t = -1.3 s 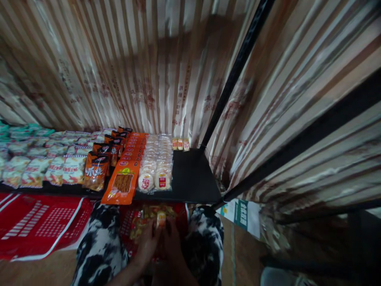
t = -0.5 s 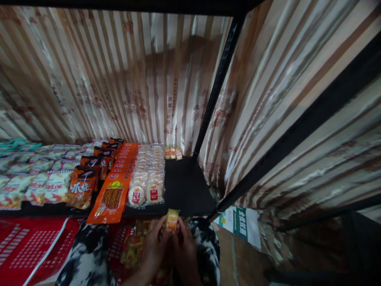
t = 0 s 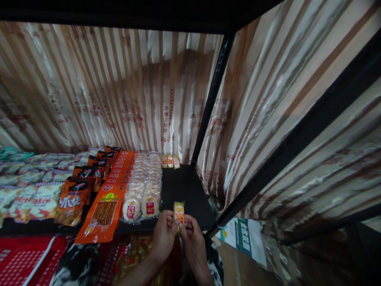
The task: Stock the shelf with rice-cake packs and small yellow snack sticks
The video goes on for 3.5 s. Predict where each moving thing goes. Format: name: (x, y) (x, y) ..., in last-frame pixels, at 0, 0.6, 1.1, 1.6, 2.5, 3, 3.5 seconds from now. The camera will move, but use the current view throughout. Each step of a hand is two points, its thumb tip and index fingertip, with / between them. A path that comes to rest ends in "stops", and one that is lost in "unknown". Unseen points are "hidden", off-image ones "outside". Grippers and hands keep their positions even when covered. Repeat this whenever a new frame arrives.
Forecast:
small yellow snack stick packet: (179, 213) (185, 198) (188, 184) (188, 173) (185, 161) stops
left hand: (176, 220)/(176, 219) (179, 204)/(182, 202) (187, 191)/(187, 186) (187, 182)/(187, 179) (184, 171)/(182, 168) stops
right hand: (182, 223)/(181, 219) (185, 206)/(186, 202) (190, 193)/(189, 187) (188, 180)/(190, 175) (185, 167)/(188, 165) (185, 166)/(186, 164) (184, 167)/(185, 163)

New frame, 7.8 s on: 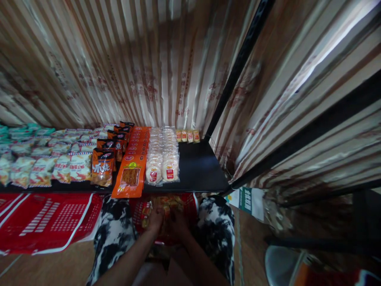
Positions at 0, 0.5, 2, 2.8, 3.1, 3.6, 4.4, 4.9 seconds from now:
small yellow snack stick packet: (166, 211) (169, 210) (194, 188) (199, 174) (200, 170) (201, 164) (207, 154) (209, 147)
right hand: (168, 218)/(166, 210) (168, 218)/(168, 213) (195, 194)/(197, 187) (198, 180)/(201, 173) (201, 176)/(202, 169) (203, 170)/(205, 161) (205, 161)/(208, 156) (207, 154)/(206, 153)

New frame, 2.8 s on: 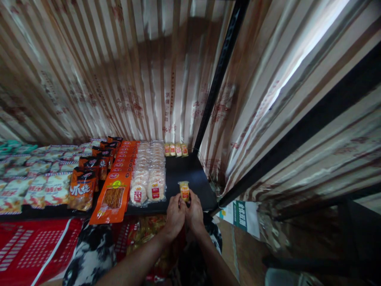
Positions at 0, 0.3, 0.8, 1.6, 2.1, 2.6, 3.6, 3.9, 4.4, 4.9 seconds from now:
small yellow snack stick packet: (185, 191) (185, 187) (187, 181) (192, 169) (195, 162) (195, 156) (191, 151) stops
left hand: (181, 201)/(183, 195) (183, 195)/(183, 190) (184, 188)/(185, 183) (189, 176)/(190, 174) (192, 169)/(193, 166) (187, 168)/(188, 161) (190, 165)/(190, 158) stops
right hand: (184, 198)/(187, 189) (187, 193)/(189, 185) (189, 186)/(192, 177) (192, 176)/(194, 171) (194, 168)/(193, 167) (194, 160)/(194, 161) (194, 157)/(193, 154) stops

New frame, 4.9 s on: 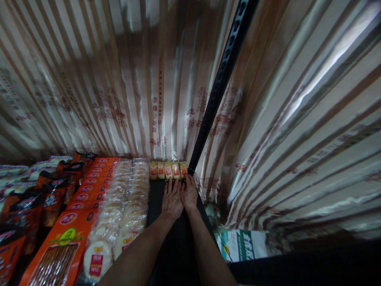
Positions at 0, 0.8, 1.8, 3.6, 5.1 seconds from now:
left hand: (182, 194)/(182, 184) (186, 200)/(186, 189) (163, 277)/(168, 252) unknown
right hand: (186, 184)/(185, 173) (189, 189)/(184, 182) (166, 265)/(160, 249) unknown

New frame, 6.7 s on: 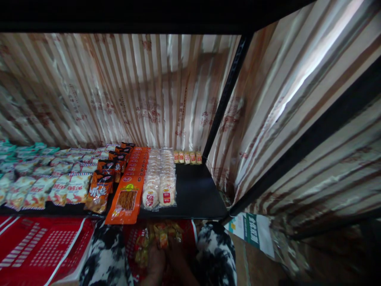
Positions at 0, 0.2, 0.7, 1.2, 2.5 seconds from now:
small yellow snack stick packet: (164, 240) (165, 239) (172, 232) (178, 226) (190, 198)
left hand: (157, 245)/(161, 241) (158, 244)/(160, 239) (165, 239)/(168, 234) (172, 234)/(175, 230) (186, 207)/(186, 198)
right hand: (164, 244)/(160, 236) (166, 244)/(164, 235) (173, 241)/(173, 231) (180, 237)/(179, 227) (193, 205)/(192, 197)

